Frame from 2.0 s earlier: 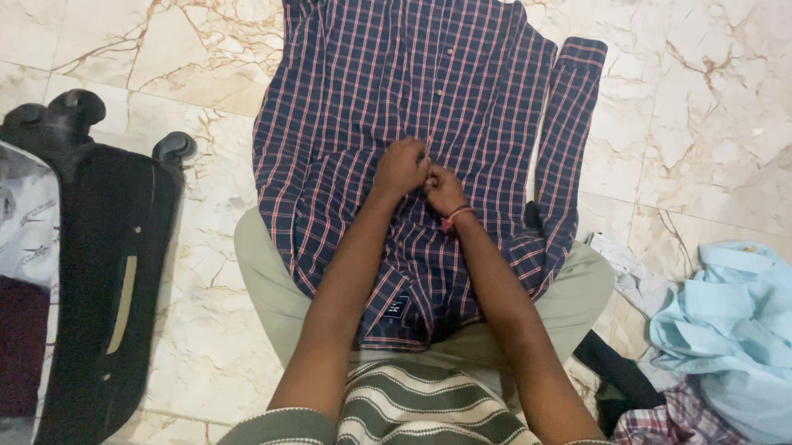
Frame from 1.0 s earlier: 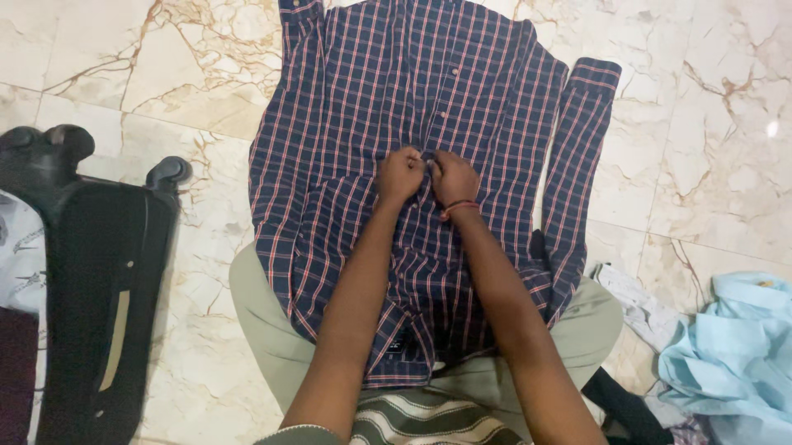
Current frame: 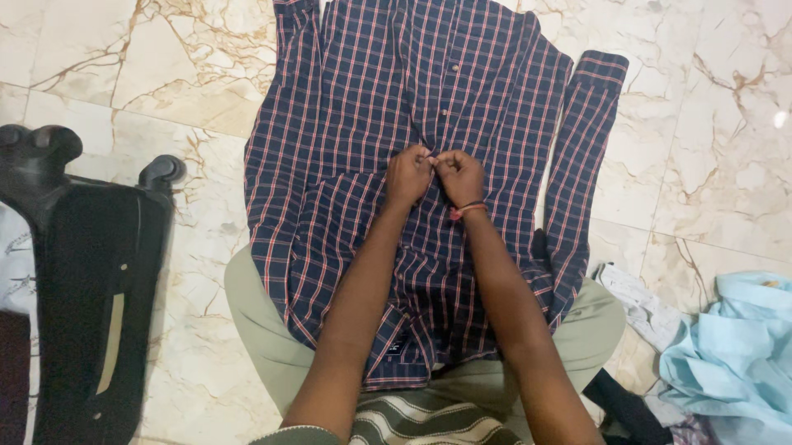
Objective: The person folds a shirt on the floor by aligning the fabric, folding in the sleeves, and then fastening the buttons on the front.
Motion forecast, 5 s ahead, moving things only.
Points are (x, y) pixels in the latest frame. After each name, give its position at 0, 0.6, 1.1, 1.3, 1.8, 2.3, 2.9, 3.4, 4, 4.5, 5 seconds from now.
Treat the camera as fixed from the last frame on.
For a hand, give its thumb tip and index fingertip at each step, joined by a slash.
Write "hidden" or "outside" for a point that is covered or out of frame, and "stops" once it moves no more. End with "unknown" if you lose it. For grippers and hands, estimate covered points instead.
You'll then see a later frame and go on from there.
left hand: (429, 158)/(426, 155) (432, 163)/(430, 158) (432, 165)/(430, 160) (429, 163)/(430, 159) (431, 165)/(432, 162) (431, 164)/(433, 157) (433, 170)/(434, 163) (427, 168)/(421, 168) (427, 175)/(419, 174) (428, 169)/(422, 167) (451, 131)/(443, 119)
right hand: (436, 160)/(439, 162) (441, 162)/(440, 161) (441, 161)/(439, 161) (440, 163)/(438, 160) (440, 162)/(443, 160) (442, 163)/(444, 156) (439, 171)/(448, 147) (438, 172)/(441, 151) (436, 119)/(443, 109) (457, 52)/(458, 34) (465, 111)/(465, 101)

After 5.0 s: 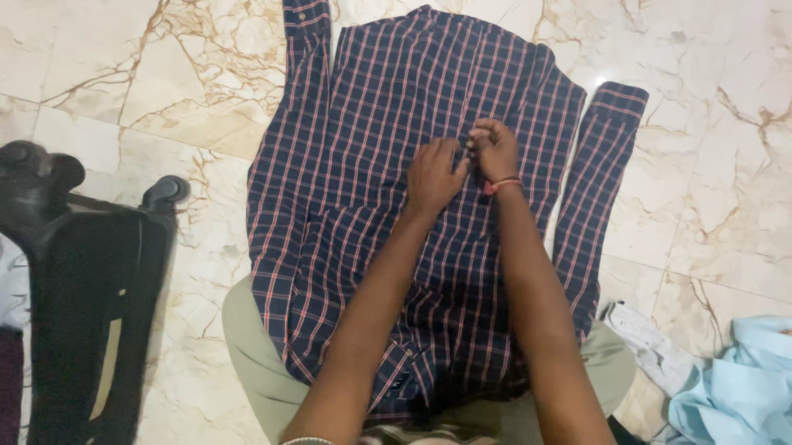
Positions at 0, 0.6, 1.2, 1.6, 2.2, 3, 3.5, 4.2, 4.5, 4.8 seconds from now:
left hand: (463, 158)/(454, 146) (443, 144)/(441, 143) (446, 147)/(443, 143) (449, 151)/(445, 145) (449, 149)/(449, 144) (456, 155)/(454, 151) (430, 139)/(423, 104) (402, 164)/(400, 159) (377, 161)/(394, 175) (340, 155)/(392, 178)
right hand: (478, 134)/(478, 124) (454, 148)/(458, 140) (453, 151)/(457, 150) (456, 150)/(455, 148) (458, 148)/(457, 147) (461, 149)/(467, 137) (476, 165)/(486, 143) (476, 228)/(481, 218) (477, 232)/(482, 221) (485, 225)/(487, 213)

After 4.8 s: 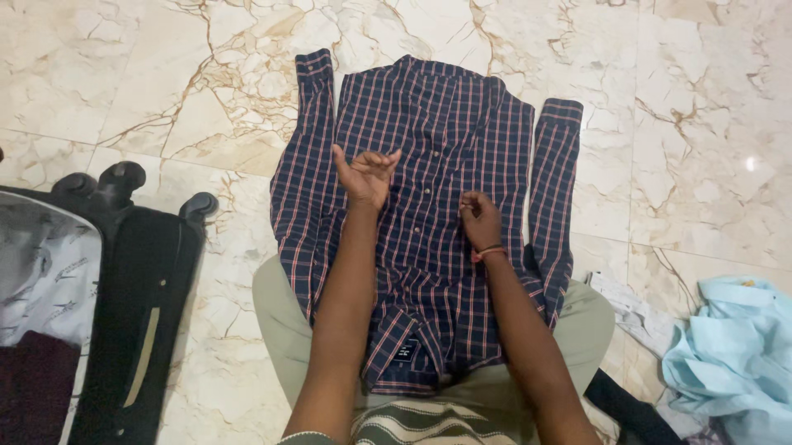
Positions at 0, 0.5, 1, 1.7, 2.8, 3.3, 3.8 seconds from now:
left hand: (333, 145)/(377, 161) (334, 139)/(382, 144) (379, 121)/(404, 113) (432, 109)/(429, 108) (433, 110)/(430, 115) (429, 107)/(426, 114) (438, 106)/(431, 106)
right hand: (464, 205)/(464, 194) (457, 207)/(460, 197) (457, 193)/(459, 182) (454, 112)/(451, 108) (446, 108)/(447, 111) stops

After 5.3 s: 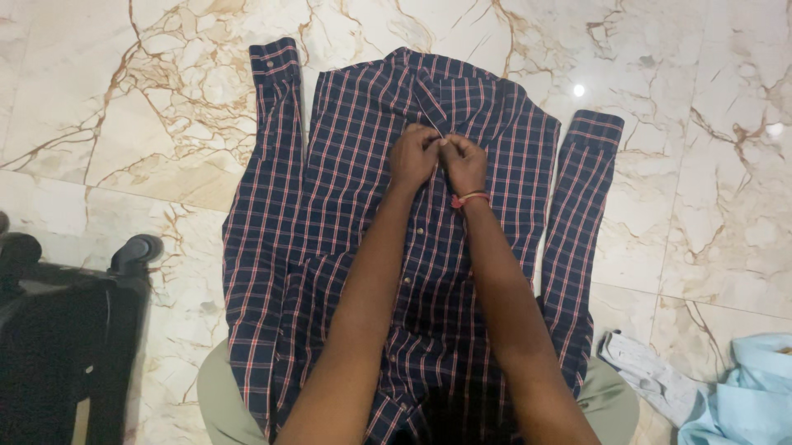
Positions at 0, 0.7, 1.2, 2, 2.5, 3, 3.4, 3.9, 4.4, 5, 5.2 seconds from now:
navy plaid button-up shirt: (417, 244) (415, 244) (415, 245) (417, 247) (417, 253) (422, 231) (421, 231) (425, 230) stops
left hand: (436, 139)/(436, 134) (440, 143)/(439, 137) (438, 141)/(436, 138) (439, 145)/(437, 144) (375, 86)/(371, 74) (361, 43)/(353, 37) (394, 81)/(378, 30) (418, 119)/(401, 75) (378, 169)/(372, 121) (247, 304)/(264, 269) (275, 287)/(285, 246)
right hand: (444, 142)/(439, 143) (447, 138)/(447, 137) (448, 145)/(455, 124) (449, 146)/(451, 129) (491, 106)/(499, 89) (536, 73)/(540, 76) (508, 107)/(536, 74) (463, 133)/(490, 93) (481, 159)/(497, 116) (501, 435)/(485, 365) (488, 390)/(480, 369)

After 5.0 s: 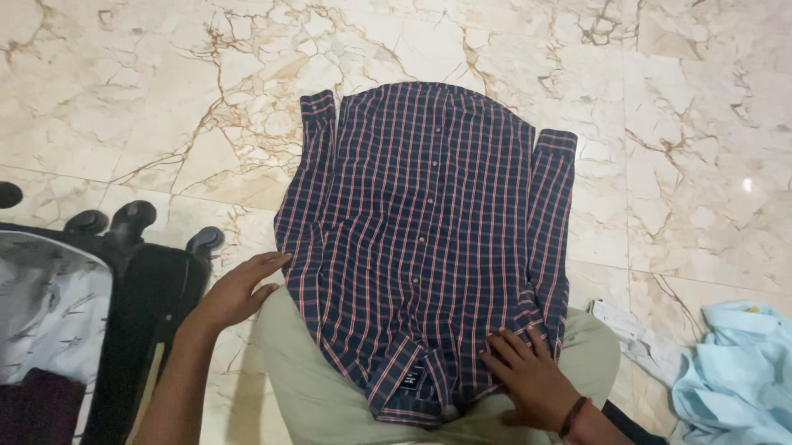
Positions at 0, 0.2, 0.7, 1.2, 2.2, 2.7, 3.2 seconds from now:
navy plaid button-up shirt: (424, 241) (427, 245) (424, 242) (406, 226) (383, 210) (346, 179) (414, 168)
left hand: (272, 287)/(289, 253) (296, 277)/(307, 244) (292, 271)/(300, 259) (236, 243)/(242, 230) (228, 283)/(228, 273) unknown
right hand: (506, 422)/(485, 354) (490, 383)/(481, 359) (460, 415)/(458, 363) (408, 340)/(406, 328) (404, 340)/(397, 333) (390, 269)/(378, 268) (532, 235)/(521, 218)

